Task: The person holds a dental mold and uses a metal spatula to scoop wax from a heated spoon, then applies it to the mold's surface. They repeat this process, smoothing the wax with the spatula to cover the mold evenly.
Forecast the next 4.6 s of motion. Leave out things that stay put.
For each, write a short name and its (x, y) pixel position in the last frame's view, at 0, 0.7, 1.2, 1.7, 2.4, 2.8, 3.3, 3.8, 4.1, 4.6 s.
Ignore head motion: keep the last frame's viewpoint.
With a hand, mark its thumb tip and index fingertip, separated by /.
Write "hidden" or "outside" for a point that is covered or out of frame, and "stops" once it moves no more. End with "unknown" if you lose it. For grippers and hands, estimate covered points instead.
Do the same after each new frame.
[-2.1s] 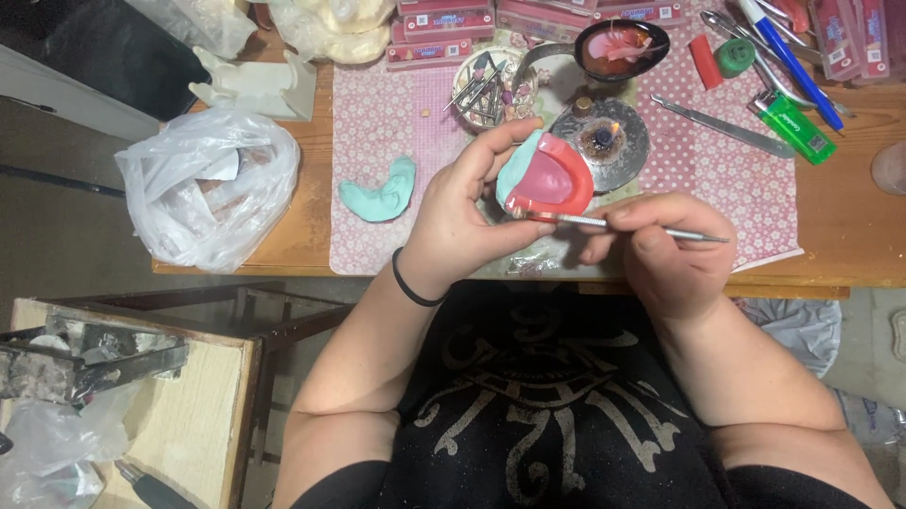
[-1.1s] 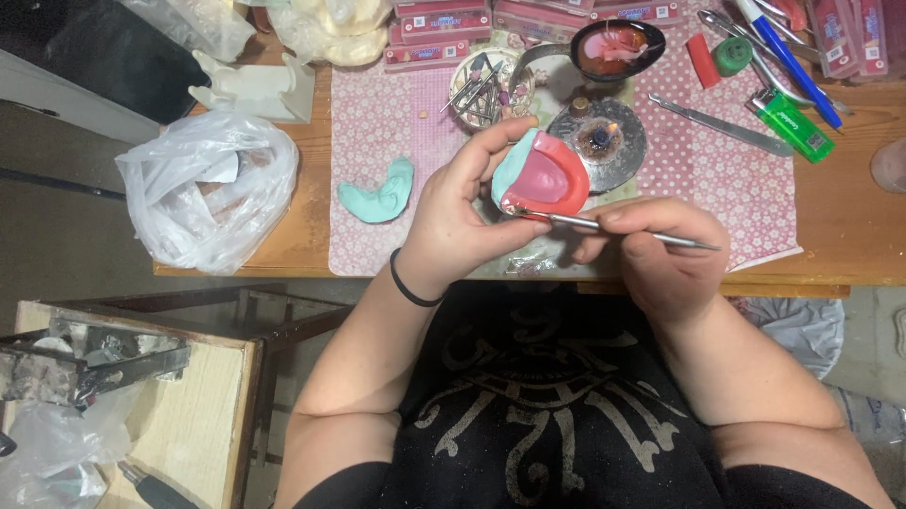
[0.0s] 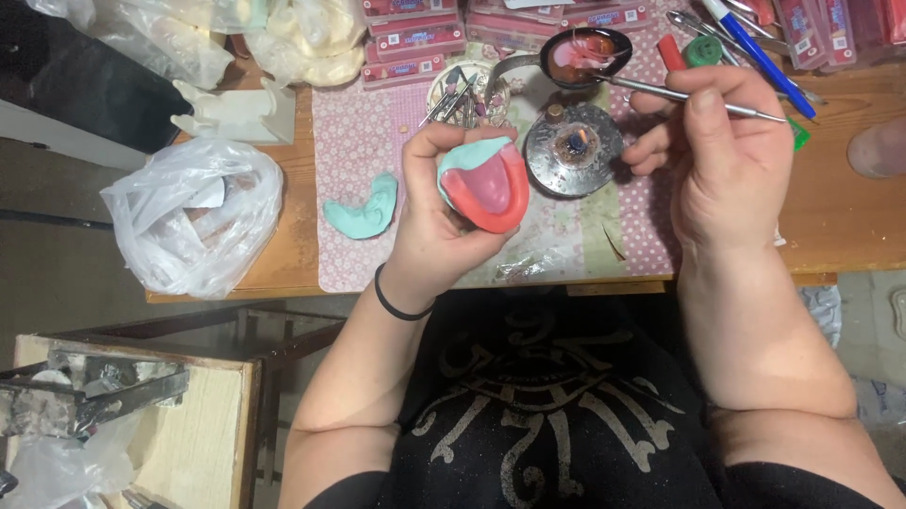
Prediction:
teal dental mold with red wax rim: (484, 184) (499, 183) (502, 182) (500, 178) (498, 179) (498, 178) (495, 177) (495, 178) (497, 173) (493, 167)
metal wax spatula: (688, 99) (629, 186) (628, 183) (687, 103) (622, 190) (615, 193) (618, 202) (651, 175) (665, 157) (671, 161)
left hand: (517, 215)/(467, 137) (497, 225)/(498, 119) (501, 227)/(491, 125) (495, 221)/(485, 120) (485, 225)/(489, 124) (489, 223)/(487, 124) (489, 218)/(483, 123) (492, 215)/(479, 123) (513, 206)/(470, 119) (507, 207)/(464, 121)
right hand: (698, 89)/(680, 85) (639, 186)/(618, 178) (642, 181)/(619, 173) (695, 94)/(677, 88) (629, 191)/(610, 179) (624, 197)/(603, 184) (625, 207)/(604, 193) (658, 178)/(630, 167) (662, 143)/(659, 141) (665, 143)/(663, 144)

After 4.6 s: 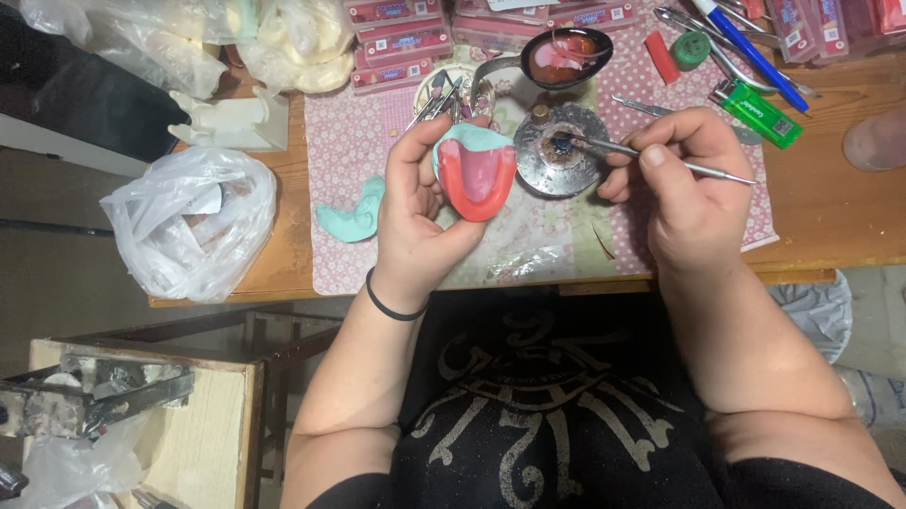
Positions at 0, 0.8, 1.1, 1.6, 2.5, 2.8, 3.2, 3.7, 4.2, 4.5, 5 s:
teal dental mold with red wax rim: (476, 170) (481, 175) (481, 175) (493, 186) (495, 187) (492, 187) (490, 185) (492, 186) (480, 184) (480, 183) (476, 167)
metal wax spatula: (654, 160) (659, 159) (660, 159) (613, 212) (606, 210) (601, 230) (602, 220) (608, 203) (659, 161) (657, 161) (685, 128)
left hand: (492, 209)/(445, 126) (485, 214)/(451, 132) (485, 217)/(452, 132) (490, 216)/(476, 143) (486, 220)/(480, 145) (491, 218)/(476, 144) (490, 217)/(468, 143) (490, 218)/(471, 134) (506, 208)/(460, 137) (505, 211)/(453, 132) (501, 203)/(452, 118)
right hand: (646, 143)/(645, 143) (651, 146)/(650, 147) (651, 146)/(651, 147) (607, 209)/(586, 198) (592, 217)/(576, 207) (591, 227)/(575, 220) (589, 227)/(574, 217) (602, 211)/(584, 194) (647, 143)/(638, 146) (650, 143)/(641, 146) (672, 115)/(662, 113)

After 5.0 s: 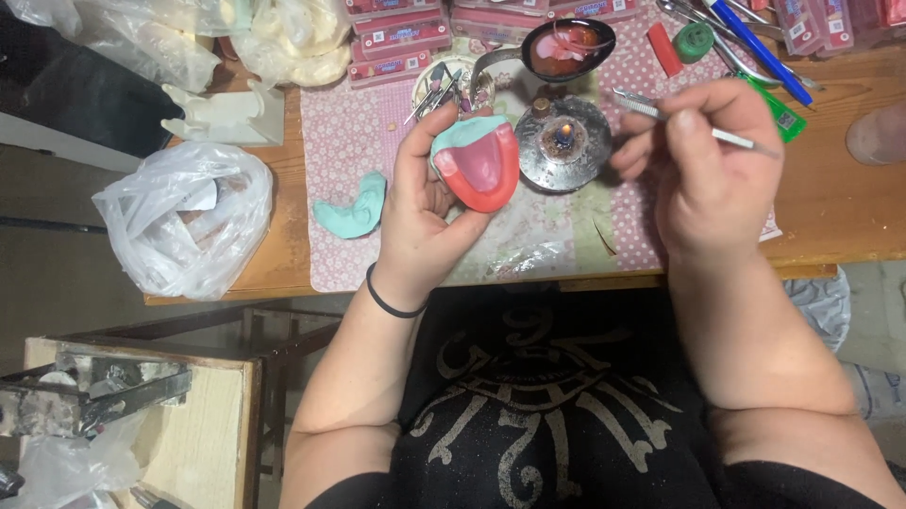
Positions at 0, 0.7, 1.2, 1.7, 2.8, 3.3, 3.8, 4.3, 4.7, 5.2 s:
metal wax spatula: (688, 122) (674, 126) (589, 200) (571, 236) (592, 205) (593, 202) (573, 240) (653, 169) stops
left hand: (500, 199)/(450, 112) (488, 192)/(459, 125) (478, 195)/(458, 121) (481, 196)/(445, 122) (469, 217)/(463, 120) (470, 218)/(470, 125) (482, 206)/(451, 142) (489, 192)/(438, 129) (493, 192)/(443, 110) (493, 189)/(449, 117)
right hand: (675, 109)/(665, 106) (678, 117)/(650, 114) (591, 213)/(570, 202) (574, 256)/(558, 230) (585, 215)/(572, 206) (587, 216)/(575, 203) (575, 253)/(559, 236) (641, 156)/(636, 154) stops

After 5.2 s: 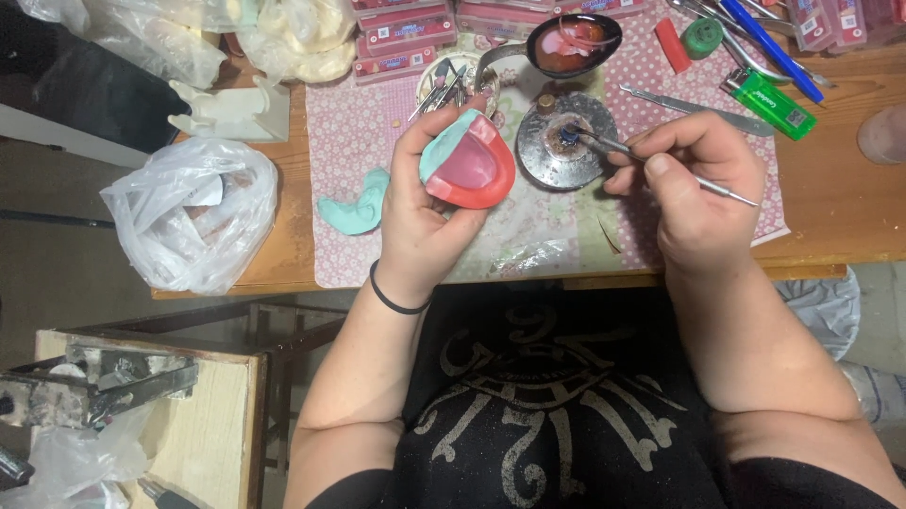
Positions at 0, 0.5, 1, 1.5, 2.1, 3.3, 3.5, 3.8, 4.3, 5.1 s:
teal dental mold with red wax rim: (469, 161) (471, 164) (476, 172) (473, 174) (474, 173) (482, 177) (487, 183) (478, 180) stops
metal wax spatula: (661, 168) (658, 171) (596, 216) (575, 239) (584, 223) (593, 221) (596, 206) (666, 143) (667, 142) (695, 98)
left hand: (498, 187)/(453, 115) (491, 192)/(449, 118) (506, 192)/(463, 130) (500, 191)/(458, 136) (486, 198)/(466, 127) (480, 215)/(476, 129) (497, 212)/(485, 141) (505, 204)/(462, 130) (507, 194)/(461, 124) (496, 189)/(464, 129)
right hand: (652, 153)/(646, 152) (648, 155)/(642, 155) (593, 229)/(568, 211) (570, 255)/(549, 230) (577, 235)/(561, 219) (580, 230)/(567, 216) (596, 227)/(583, 203) (653, 132)/(634, 126) (675, 124)/(650, 127) (696, 90)/(672, 86)

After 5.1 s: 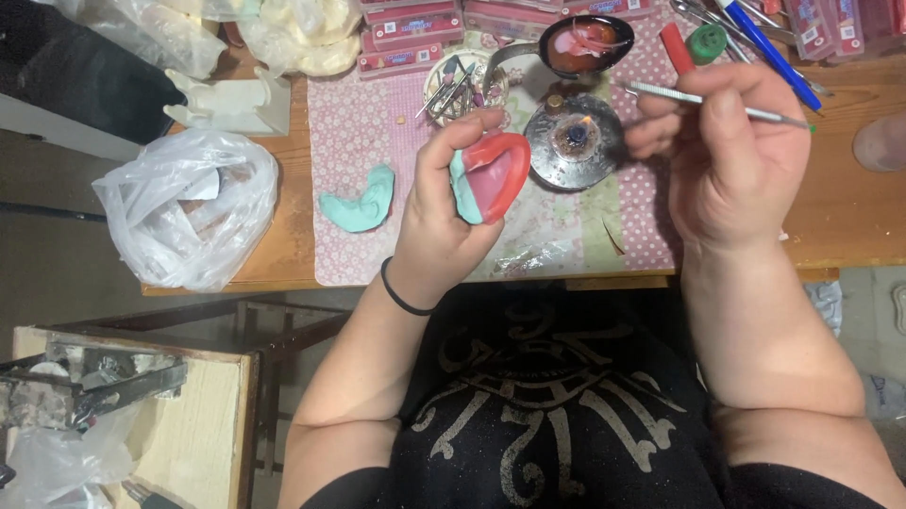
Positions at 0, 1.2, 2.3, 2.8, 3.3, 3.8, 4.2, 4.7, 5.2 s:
metal wax spatula: (708, 103) (622, 184) (626, 185) (704, 84) (703, 102) (610, 192) (621, 185) (616, 191) (627, 165)
left hand: (506, 189)/(478, 127) (506, 194)/(479, 144) (504, 206)/(488, 147) (510, 190)/(471, 125) (501, 187)/(481, 130) (503, 190)/(485, 139) (502, 195)/(483, 140) (502, 196)/(482, 137) (496, 202)/(490, 137)
right hand: (710, 95)/(685, 91) (624, 199)/(609, 183) (630, 194)/(614, 180) (706, 81)/(689, 75) (708, 92)/(681, 90) (617, 195)/(599, 182) (623, 194)/(606, 182) (622, 199)/(603, 185) (630, 178)/(614, 164)

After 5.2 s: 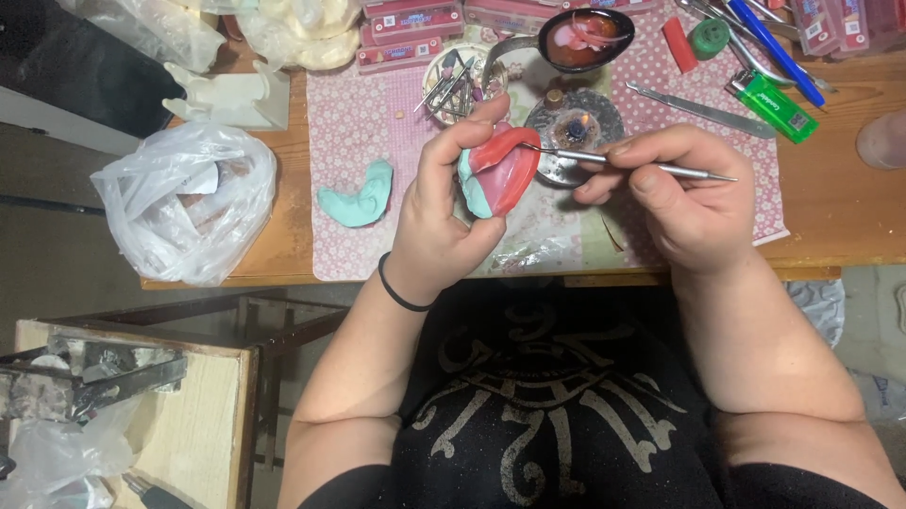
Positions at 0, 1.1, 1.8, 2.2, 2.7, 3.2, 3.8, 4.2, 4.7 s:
metal wax spatula: (628, 161) (690, 131) (686, 127) (612, 191) (601, 202) (612, 190) (604, 199) (627, 166) (639, 166)
left hand: (496, 198)/(490, 132) (510, 181)/(471, 122) (502, 177)/(480, 124) (501, 174)/(479, 121) (502, 173)/(479, 119) (503, 175)/(478, 117) (500, 180)/(476, 115) (486, 199)/(480, 112) (488, 209)/(484, 113)
right hand: (632, 175)/(616, 161) (697, 112)/(678, 119) (691, 120)/(669, 119) (614, 196)/(599, 184) (603, 208)/(589, 196) (609, 206)/(594, 193) (608, 207)/(592, 194) (633, 180)/(621, 164) (647, 167)/(633, 159)

